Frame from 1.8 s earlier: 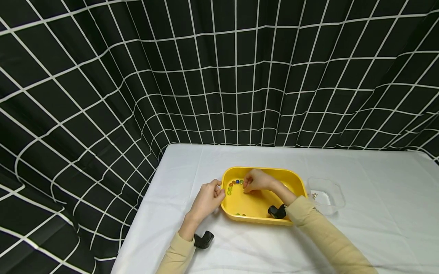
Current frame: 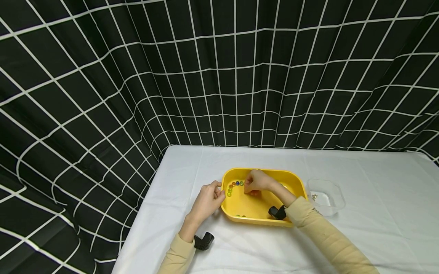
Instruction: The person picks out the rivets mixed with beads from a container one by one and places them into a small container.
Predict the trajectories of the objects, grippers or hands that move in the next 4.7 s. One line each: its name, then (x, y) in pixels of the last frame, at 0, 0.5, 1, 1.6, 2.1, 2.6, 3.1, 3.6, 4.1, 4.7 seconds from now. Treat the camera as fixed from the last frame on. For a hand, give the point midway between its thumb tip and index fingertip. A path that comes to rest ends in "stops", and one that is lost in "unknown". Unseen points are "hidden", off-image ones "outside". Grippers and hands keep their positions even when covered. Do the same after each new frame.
small metal rivet: (246, 193) (248, 192) (250, 191) (252, 191) (255, 190) (259, 188) (263, 187) (269, 185) (277, 185) (287, 184)
right hand: (251, 191) (253, 191) (256, 190) (258, 190) (262, 188) (265, 186) (270, 185) (276, 184) (283, 184) (292, 184)

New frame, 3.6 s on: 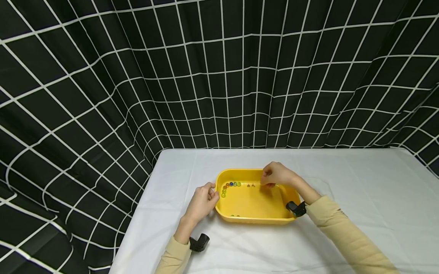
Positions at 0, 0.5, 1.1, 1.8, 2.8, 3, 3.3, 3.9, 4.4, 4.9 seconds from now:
small metal rivet: (261, 184) (268, 183) (278, 182) (289, 182) (304, 184) (305, 186) hidden hidden hidden hidden
right hand: (268, 183) (274, 182) (283, 182) (294, 182) (309, 185) (311, 186) (313, 187) (314, 188) (312, 186) (303, 183)

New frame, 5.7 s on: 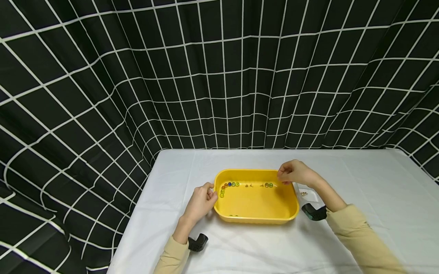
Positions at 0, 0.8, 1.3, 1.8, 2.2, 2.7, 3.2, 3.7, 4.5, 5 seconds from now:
right hand: (283, 179) (266, 181) (259, 182) (252, 183) (251, 185) (251, 185) (251, 187) stops

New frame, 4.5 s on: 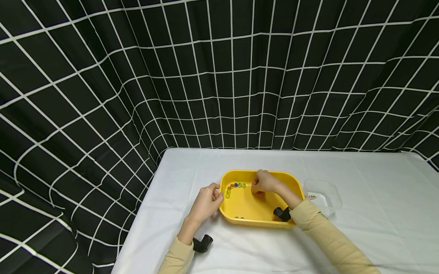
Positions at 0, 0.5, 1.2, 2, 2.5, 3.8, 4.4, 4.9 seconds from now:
small metal rivet: hidden hidden (265, 187) (275, 185) (285, 183) (304, 186) (310, 187) (312, 190)
right hand: (259, 192) (262, 189) (270, 186) (281, 184) (289, 183) (309, 186) (316, 189) (317, 191)

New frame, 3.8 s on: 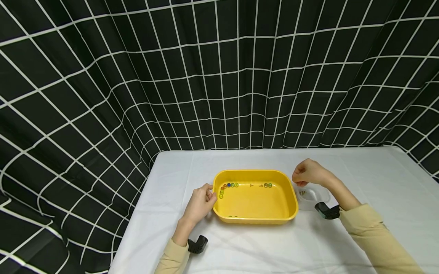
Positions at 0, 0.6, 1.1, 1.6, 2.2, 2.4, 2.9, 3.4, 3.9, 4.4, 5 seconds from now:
right hand: (298, 181) (305, 184) (306, 186) (306, 185) (298, 180) (294, 178) (283, 176) (270, 178) (262, 181) (257, 184) (256, 186)

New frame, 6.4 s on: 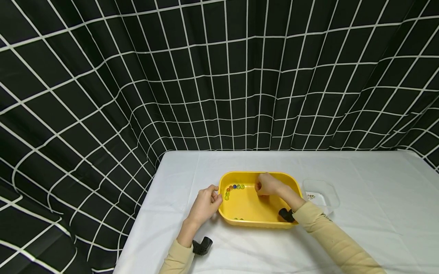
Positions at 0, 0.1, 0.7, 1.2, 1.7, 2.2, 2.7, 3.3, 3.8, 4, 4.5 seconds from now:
small metal rivet: hidden hidden (259, 191) (262, 190) (266, 188) (272, 187) (281, 184) (290, 182) (298, 182) (302, 183) (310, 185)
right hand: (264, 193) (264, 193) (266, 192) (269, 190) (272, 188) (277, 187) (285, 183) (295, 181) (305, 182) (307, 183) (315, 187)

